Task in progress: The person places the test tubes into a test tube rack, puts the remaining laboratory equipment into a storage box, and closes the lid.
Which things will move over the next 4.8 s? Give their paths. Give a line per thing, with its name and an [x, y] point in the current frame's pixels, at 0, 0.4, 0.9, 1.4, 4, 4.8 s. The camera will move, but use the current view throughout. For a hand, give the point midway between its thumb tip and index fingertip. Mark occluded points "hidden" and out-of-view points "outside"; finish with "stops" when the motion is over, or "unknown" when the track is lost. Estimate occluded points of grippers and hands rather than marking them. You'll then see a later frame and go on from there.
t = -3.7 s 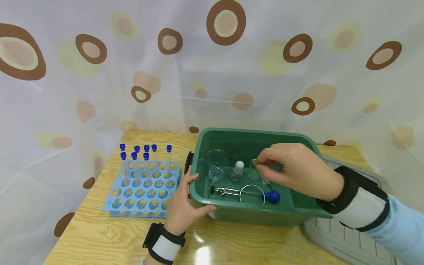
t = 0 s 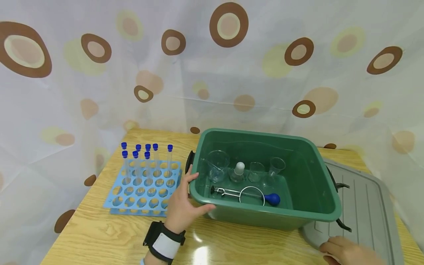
translucent plastic dropper: hidden [310, 232] [299, 192] [255, 177] hidden hidden
gray box lid with black handle: [354, 210] [354, 210] [354, 210] [354, 210] [354, 210] [366, 213]

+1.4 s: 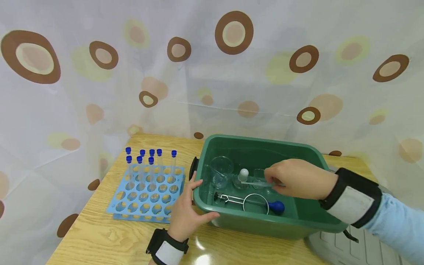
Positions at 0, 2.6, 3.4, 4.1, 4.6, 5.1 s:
gray box lid with black handle: [358, 237] [358, 237] [377, 226] [381, 196] [327, 187] [264, 177]
right hand: [275, 186] [313, 230] [345, 231] outside unknown

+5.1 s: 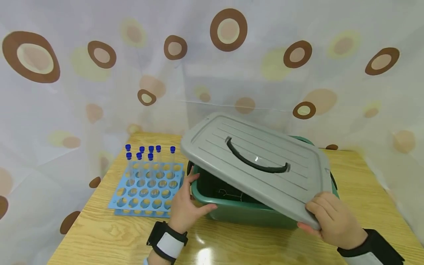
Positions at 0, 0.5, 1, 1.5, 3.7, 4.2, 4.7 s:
gray box lid with black handle: [257, 163] [258, 172] [254, 171] [260, 171] stops
left hand: [213, 185] [212, 184] [212, 186] [209, 185] [195, 176] [202, 171] [197, 164]
right hand: [308, 213] [308, 222] [311, 212] [320, 208] unknown

